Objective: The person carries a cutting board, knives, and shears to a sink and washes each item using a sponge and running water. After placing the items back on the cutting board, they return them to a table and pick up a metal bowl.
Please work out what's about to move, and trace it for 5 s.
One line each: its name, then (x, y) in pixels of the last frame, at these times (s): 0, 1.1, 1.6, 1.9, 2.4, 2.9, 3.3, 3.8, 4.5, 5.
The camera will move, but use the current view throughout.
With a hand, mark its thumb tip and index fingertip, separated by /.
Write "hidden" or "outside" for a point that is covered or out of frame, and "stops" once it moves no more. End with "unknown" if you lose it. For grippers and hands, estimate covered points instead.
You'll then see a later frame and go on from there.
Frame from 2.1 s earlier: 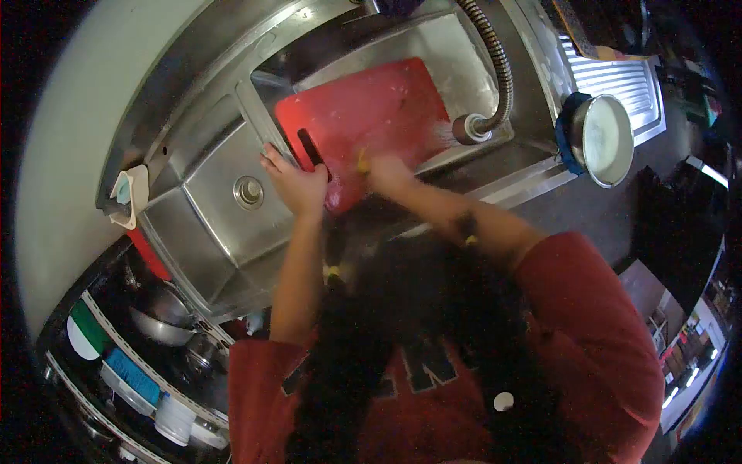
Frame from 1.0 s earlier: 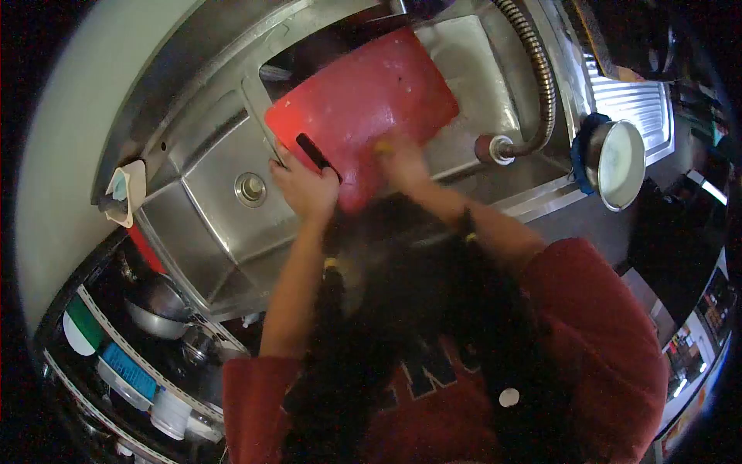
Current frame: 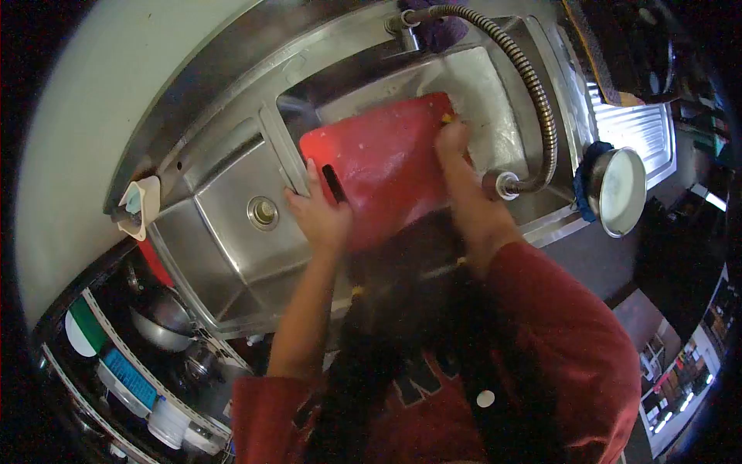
red cutting board: (383, 166) (395, 167) (409, 174) (406, 177) (399, 177) (385, 172) (378, 169) (382, 172) (383, 173) (389, 173)
yellow sponge: (448, 118) (466, 140) (542, 158) (622, 184) (616, 188) (395, 119) (384, 173) (322, 125) (341, 156) (356, 236)
left hand: (336, 193)/(308, 158) (343, 197)/(315, 159) (348, 202)/(317, 161) (346, 205)/(312, 166) (346, 201)/(302, 170) (338, 197)/(296, 169) stops
right hand: (445, 124)/(443, 121) (448, 143)/(447, 143) (547, 165)/(544, 147) (617, 193)/(627, 170) (614, 198)/(626, 182) (382, 121)/(395, 114) (389, 177)/(384, 172) (326, 130)/(325, 123) (341, 169)/(335, 160) (364, 235)/(355, 229)

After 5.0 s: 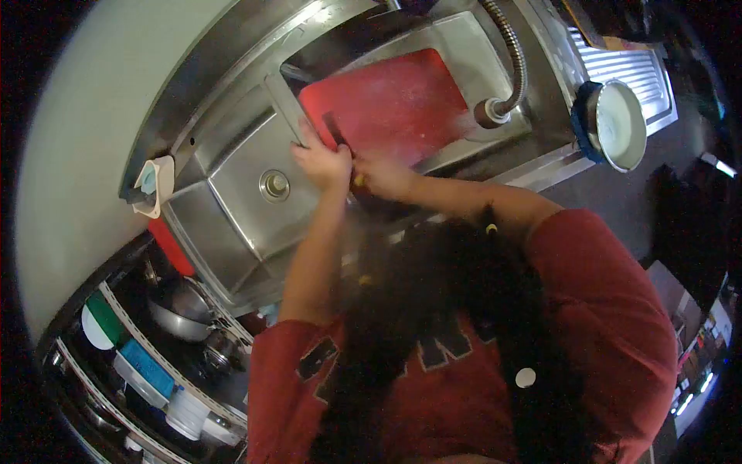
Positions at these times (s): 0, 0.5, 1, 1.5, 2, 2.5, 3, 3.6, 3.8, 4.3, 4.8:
red cutting board: (386, 116) (387, 111) (386, 99) (386, 97) (374, 101) (376, 93) (380, 98) (379, 94) (377, 100) (397, 109) (436, 119)
yellow sponge: (359, 179) (379, 162) (357, 132) (348, 87) (416, 55) (372, 94) (379, 79) (363, 87) (418, 64) (445, 143) (611, 110)
left hand: (339, 143)/(299, 118) (342, 145)/(303, 116) (340, 140)/(300, 113) (338, 139)/(300, 112) (334, 137)/(296, 110) (336, 125)/(299, 111) (334, 137)/(298, 110) (336, 124)/(305, 117) (335, 132)/(299, 115) (346, 141)/(305, 119) (394, 132)/(352, 109)
right hand: (368, 178)/(358, 172) (387, 164)/(386, 161) (368, 125)/(361, 124) (358, 77)/(355, 75) (411, 55)/(418, 45) (374, 85)/(373, 76) (384, 84)/(390, 74) (380, 82)/(381, 77) (412, 67)/(414, 69) (461, 150)/(461, 142) (630, 130)/(634, 115)

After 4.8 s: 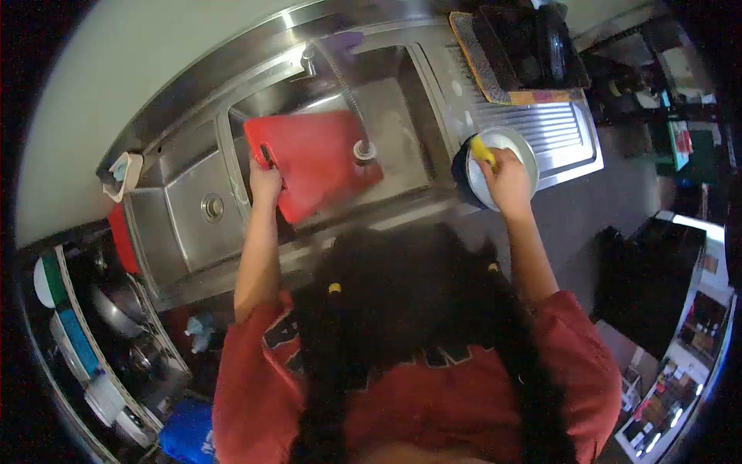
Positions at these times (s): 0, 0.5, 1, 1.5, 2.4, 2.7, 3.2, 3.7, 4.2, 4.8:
red cutting board: (313, 162) (319, 161) (332, 157) (357, 151) (378, 145) (332, 145) (302, 161) (312, 170) (300, 161) (332, 147)
yellow sponge: (481, 152) (499, 167) stops
flexible faucet sprayer: (364, 151) (364, 151) (364, 151) (364, 151) (364, 151) (364, 151) (364, 151) (364, 151) (364, 151) (420, 117)
left hand: (278, 168)/(255, 149) (266, 195)/(263, 176) (277, 187)/(279, 174) (347, 146)/(329, 136) (316, 150)/(317, 157) (274, 159)/(282, 153) (272, 194)/(269, 175) (274, 196)/(275, 178) (260, 186)/(260, 163) (323, 181)/(329, 159)
right hand: (480, 161)/(487, 147) (419, 142)/(419, 128) (408, 136)/(403, 137) (409, 183)/(408, 163) (438, 188)/(435, 173) (416, 170)/(416, 164) (332, 156)/(339, 140) (305, 148)/(308, 130) (357, 142)/(354, 142) (407, 100)/(412, 110)

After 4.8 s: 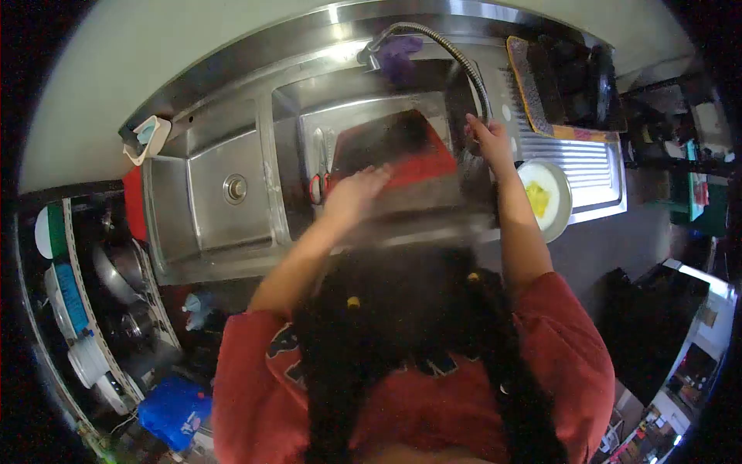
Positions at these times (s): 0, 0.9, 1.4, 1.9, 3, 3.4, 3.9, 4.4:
red cutting board: (388, 151) (377, 158) (360, 163) (371, 162) (363, 148) (361, 146) (361, 146) (362, 152)
flexible faucet sprayer: (478, 137) (379, 179) (370, 180) (382, 176) (401, 174) stops
left hand: (373, 183)/(383, 162) (371, 203)/(377, 192) (367, 210)/(374, 200) (368, 209)/(370, 201) (352, 206)/(359, 195) stops
right hand: (468, 118)/(469, 129) (370, 172)/(370, 165) (363, 176)/(362, 168) (374, 170)/(376, 161) (367, 144)/(370, 125) (354, 143)/(358, 123) (332, 154)/(327, 137) (364, 170)/(358, 152)

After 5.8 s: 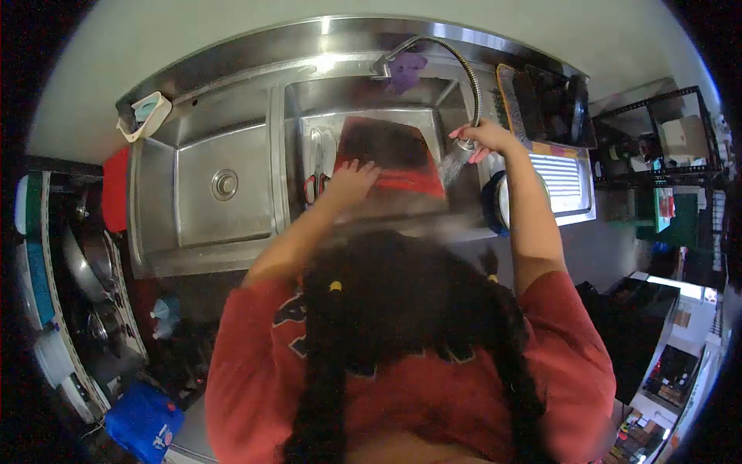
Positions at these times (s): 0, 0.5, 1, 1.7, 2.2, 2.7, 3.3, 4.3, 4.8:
red cutting board: (388, 157) (358, 124) (359, 166) (369, 164) (333, 142) (323, 133) (334, 131) (135, 257) (145, 255)
flexible faucet sprayer: (465, 145) (441, 154) (390, 122) (384, 172) (406, 173) stops
left hand: (365, 181)/(375, 163) (325, 139)/(321, 132) (317, 158)/(322, 163) (347, 148)/(343, 149) (318, 147)/(312, 145) (312, 158)/(302, 160) (328, 185)/(319, 179) (136, 321)/(137, 313) (163, 299)/(164, 294)
right hand: (463, 134)/(455, 132) (442, 147)/(433, 146) (385, 115)/(377, 112) (382, 160)/(380, 165) (405, 163)/(390, 161) (385, 114)/(381, 103) (365, 78)/(366, 76) (405, 125)/(405, 122) (415, 161)/(408, 159)

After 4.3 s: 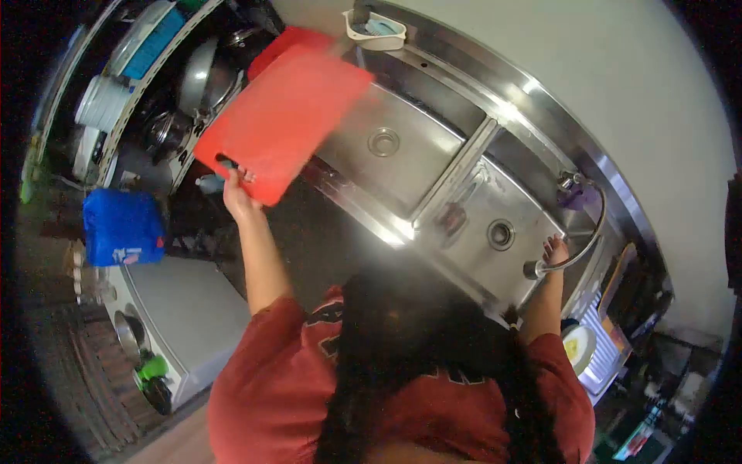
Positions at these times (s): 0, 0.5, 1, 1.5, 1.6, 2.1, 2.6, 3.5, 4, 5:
red and black kitchen shears: (453, 213) (453, 213) (453, 213) (453, 213) (453, 213) (452, 210) (476, 237) (500, 250) (496, 250) (490, 250)
left hand: (230, 165)/(238, 161) (256, 171)/(262, 169) (274, 179)/(272, 174) (488, 206)/(490, 204) (479, 206)/(478, 206) (461, 211)/(455, 202) (493, 226)/(493, 235) (514, 230)/(517, 257) (507, 237)/(501, 260) (490, 254)/(498, 241)
right hand: (555, 234)/(555, 230) (544, 266)/(540, 260) (563, 225)/(569, 215) (570, 186)/(570, 179) (564, 185)/(563, 181) (563, 187)/(564, 184) (549, 284)/(548, 262) (528, 263)/(535, 254) (524, 247)/(521, 247) (516, 252)/(513, 248)

